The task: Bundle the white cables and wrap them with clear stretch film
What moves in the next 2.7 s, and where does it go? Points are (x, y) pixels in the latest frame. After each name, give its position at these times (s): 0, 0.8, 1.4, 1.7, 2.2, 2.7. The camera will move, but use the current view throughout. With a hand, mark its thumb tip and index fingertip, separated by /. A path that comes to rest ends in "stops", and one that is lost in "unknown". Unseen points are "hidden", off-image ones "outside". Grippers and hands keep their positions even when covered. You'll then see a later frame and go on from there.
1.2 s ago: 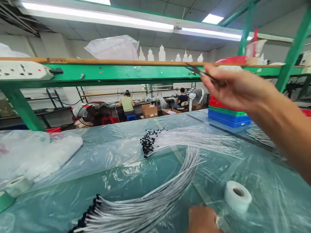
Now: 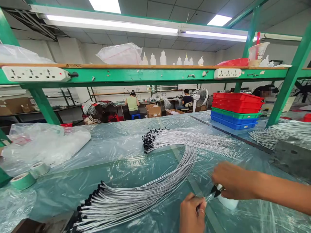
small black snips: (216, 191) (211, 196) (211, 202) (212, 193) (210, 201) (211, 202)
left hand: (203, 201)/(209, 208) (205, 204)/(212, 206) (203, 201)/(209, 205) (201, 198)/(204, 204) stops
right hand: (227, 187)/(227, 193) (218, 194)/(216, 191) (218, 205)/(219, 201) (221, 199)/(219, 195) (218, 206)/(216, 198) (218, 209)/(214, 198)

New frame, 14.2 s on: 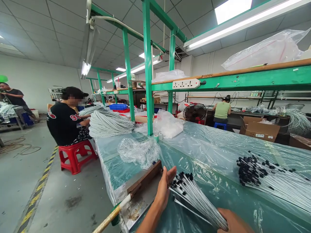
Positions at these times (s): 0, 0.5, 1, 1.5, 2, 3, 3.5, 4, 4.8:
bundle of white cables with black connectors: (207, 209) (207, 209) (207, 209) (207, 207) (205, 207) (290, 217) (283, 218) outside outside
left hand: (167, 167)/(177, 168) (169, 161)/(181, 164) (182, 165)/(191, 169) (192, 172)/(198, 171) (174, 164)/(188, 166) (213, 175)/(221, 169) (210, 175)/(214, 175) outside/(266, 204) outside

